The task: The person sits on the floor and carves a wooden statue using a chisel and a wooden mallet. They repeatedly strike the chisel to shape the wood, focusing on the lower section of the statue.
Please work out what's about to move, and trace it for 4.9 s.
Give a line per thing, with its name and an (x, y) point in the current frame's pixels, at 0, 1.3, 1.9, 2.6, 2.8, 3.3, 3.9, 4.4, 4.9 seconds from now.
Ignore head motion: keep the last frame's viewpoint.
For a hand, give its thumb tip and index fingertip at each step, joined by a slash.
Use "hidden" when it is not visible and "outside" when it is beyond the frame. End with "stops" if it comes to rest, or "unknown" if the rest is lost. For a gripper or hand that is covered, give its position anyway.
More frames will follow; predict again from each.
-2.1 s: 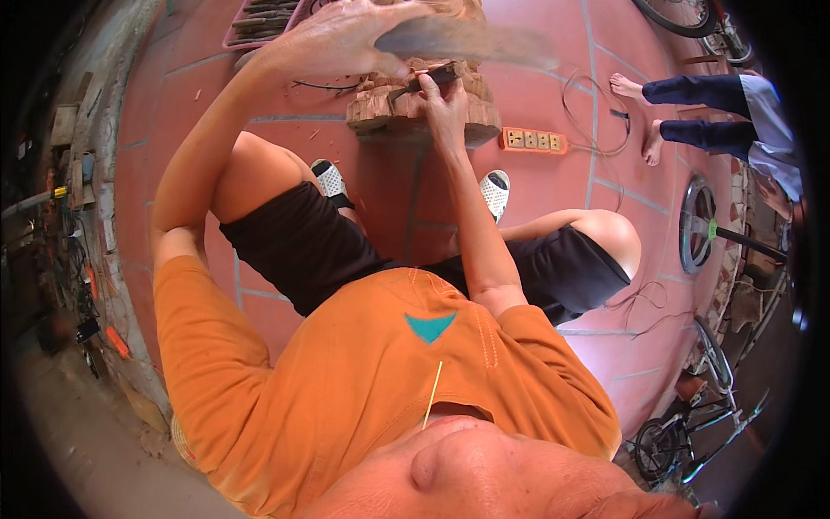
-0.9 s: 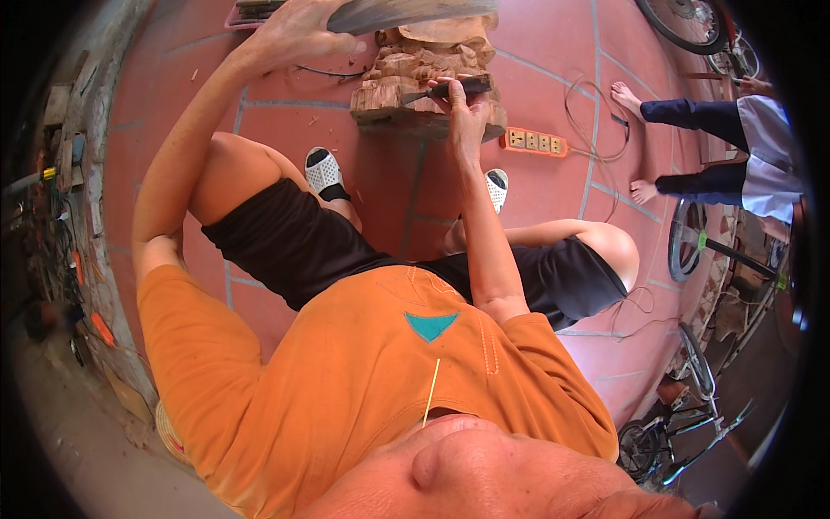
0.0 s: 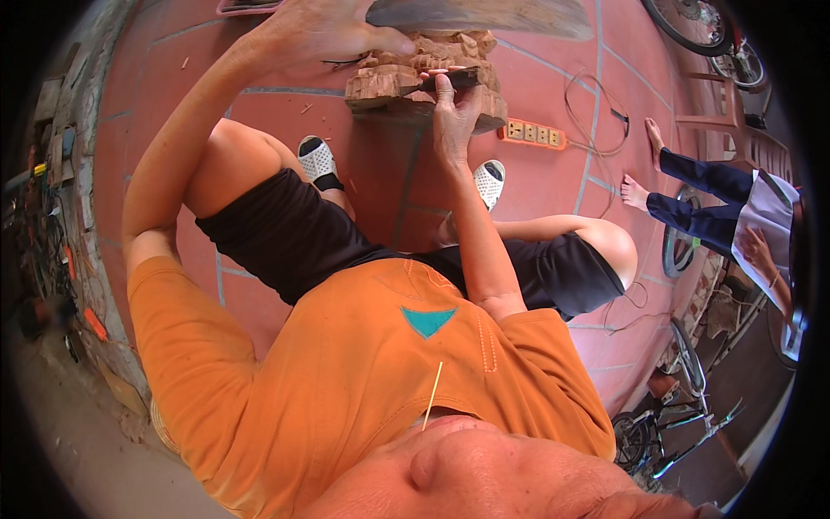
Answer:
long flat wooden mallet: (434, 13) (428, 55) (407, 4) (403, 7) (417, 2) (428, 20) (433, 24) (426, 21) (438, 24)
dark-handled chisel: (441, 82) (427, 88) (440, 85) (440, 84) (440, 85) (437, 71) (403, 67) (434, 67) (418, 66)
left hand: (407, 45)/outside (398, 67)/(436, 20) (384, 36)/outside (378, 44)/outside (374, 41)/outside (365, 49)/outside (367, 52)/outside (361, 49)/outside (372, 52)/outside
right hand: (439, 73)/(446, 67) (438, 75)/(443, 69) (453, 75)/(455, 72) (455, 74)/(456, 74) (451, 71)/(451, 74) (425, 65)/(430, 77) (387, 74)/(407, 68) (420, 63)/(426, 79) (405, 62)/(420, 79)

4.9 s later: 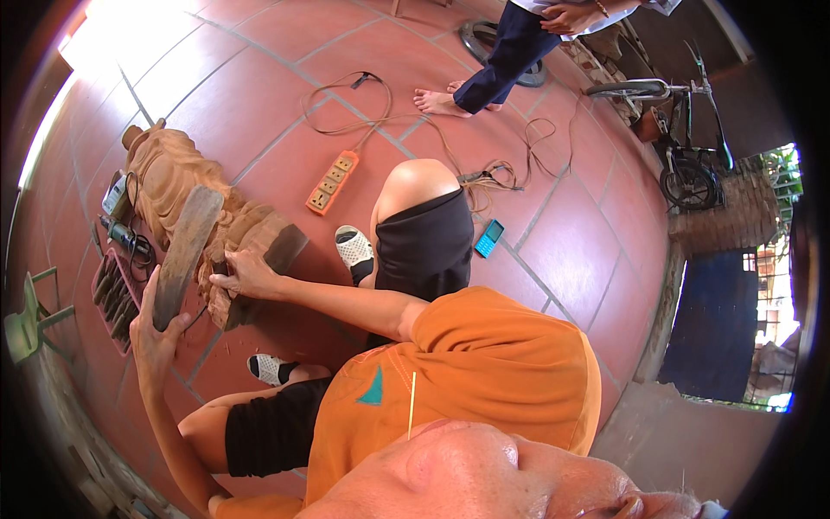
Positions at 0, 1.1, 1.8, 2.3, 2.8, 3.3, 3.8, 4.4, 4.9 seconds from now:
long flat wooden mallet: (180, 263) (199, 270) (203, 272) (203, 270) (197, 267) (193, 266) (194, 266) (169, 267) (167, 267)
dark-handled chisel: (220, 270) (222, 270) (224, 269) (233, 258) (232, 255) (230, 251) (232, 254) (239, 258) (247, 260)
left hand: (182, 320)/(158, 268) (191, 326)/(175, 269) (192, 327)/(177, 268) (197, 324)/(178, 264) (193, 324)/(171, 262) (193, 324)/(167, 263) (195, 322)/(167, 263) (184, 305)/(152, 258) (181, 300)/(149, 256)
right hand: (212, 280)/(232, 271) (213, 280)/(229, 272) (213, 280)/(233, 275) (221, 260)/(221, 252) (223, 260)/(227, 270) (221, 259)/(227, 268) (222, 260)/(229, 271) (231, 253)/(237, 262) (240, 246)/(245, 262)

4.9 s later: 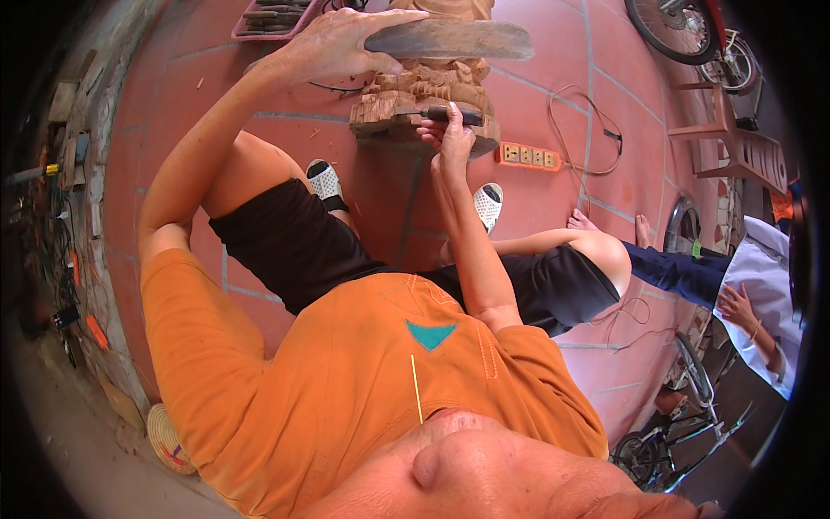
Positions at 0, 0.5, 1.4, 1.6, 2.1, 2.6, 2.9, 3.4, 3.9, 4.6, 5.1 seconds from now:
long flat wooden mallet: (421, 38) (424, 41) (487, 54) (439, 80) (435, 36) (476, 34) (455, 61) (447, 69) (422, 28) (409, 25) (423, 66)
dark-handled chisel: (441, 115) (437, 103) (437, 98) (428, 101) (436, 98) (439, 95) (437, 91) (436, 92) (433, 94) (434, 93) (433, 103)
left hand: (391, 67)/(423, 13) (405, 69)/(417, 11) (445, 86)/(483, 20) (407, 91)/(451, 49) (411, 67)/(426, 5) (446, 70)/outside (415, 81)/(455, 24) (416, 83)/(450, 37) (399, 60)/(415, 0) (393, 55)/outside (370, 89)/(413, 41)
right hand: (453, 103)/(437, 114) (440, 93)/(435, 98) (429, 91)/(427, 97) (432, 90)/(427, 98) (441, 88)/(428, 99) (440, 84)/(432, 96) (423, 85)/(424, 89) (427, 86)/(426, 93) (425, 87)/(424, 97) (431, 85)/(433, 91) (416, 88)/(426, 87)

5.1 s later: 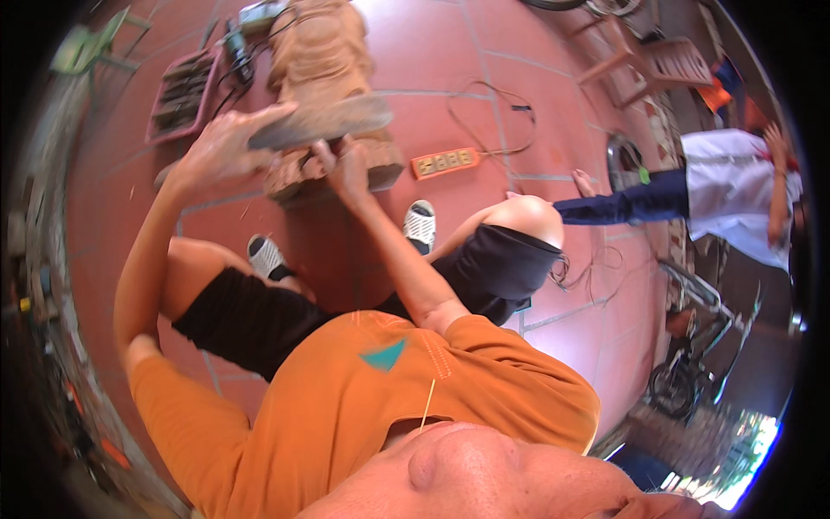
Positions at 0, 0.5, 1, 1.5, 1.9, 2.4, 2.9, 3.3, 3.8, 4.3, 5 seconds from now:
left hand: (265, 163)/(287, 105) (269, 170)/(295, 108) (269, 176)/(283, 128) (272, 177)/(284, 131) (269, 180)/(282, 133) (268, 181)/(281, 133) (269, 182)/(280, 135) (268, 183)/(279, 134) stops

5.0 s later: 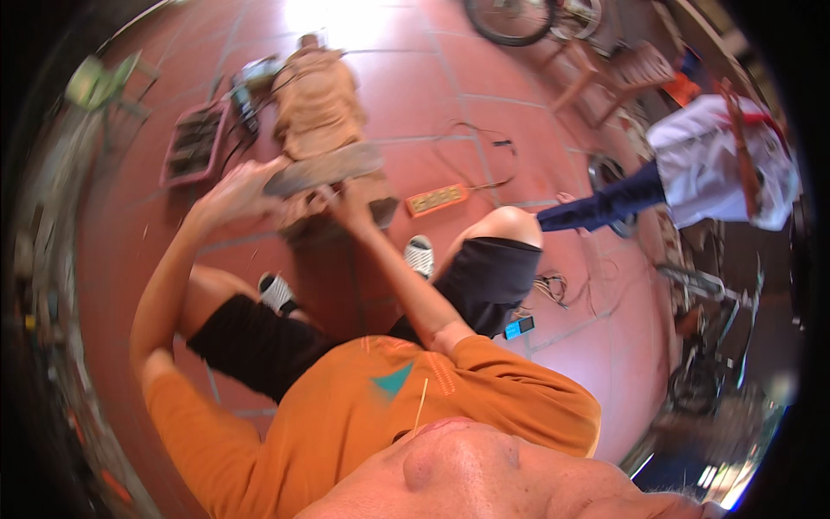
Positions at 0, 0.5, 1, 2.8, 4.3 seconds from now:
long flat wooden mallet: (309, 174) (270, 154) (203, 187) (230, 229) (218, 218)
dark-handled chisel: (333, 191) (298, 165) (277, 171) (266, 196) (271, 182)
left hand: (275, 210)/(286, 169) (256, 193)/(250, 152) (220, 190)/(216, 188) (264, 251)/(249, 243) (250, 235)/(235, 230)
right hand: (315, 188)/(327, 184) (288, 181)/(300, 168) (280, 193)/(281, 178) (274, 214)/(270, 193) (275, 200)/(272, 180)

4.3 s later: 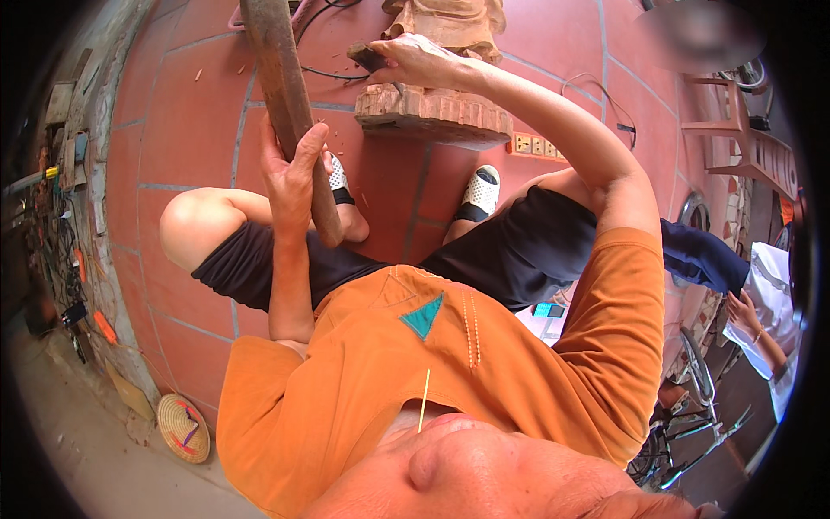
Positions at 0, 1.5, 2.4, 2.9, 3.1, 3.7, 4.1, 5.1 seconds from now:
long flat wooden mallet: (285, 91) (321, 88) (432, 17) (420, 29) (415, 37) (456, 26) (435, 41) (433, 56)
dark-handled chisel: (371, 58) (423, 58) (429, 62) (434, 66) (435, 70) (439, 75) (451, 76) (440, 82)
left hand: (324, 125)/(305, 110) (352, 127)/(320, 79) (395, 58)/outside (407, 67)/(411, 3) (395, 71)/(405, 9) (410, 67)/(440, 0) (392, 80)/(418, 18) (392, 87)/(423, 30)
right hand: (369, 82)/(373, 57) (410, 73)/(409, 64) (418, 73)/(412, 66) (418, 70)/(419, 61) (420, 73)/(423, 64) (425, 74)/(430, 66) (435, 74)/(438, 67) (425, 78)/(429, 70)

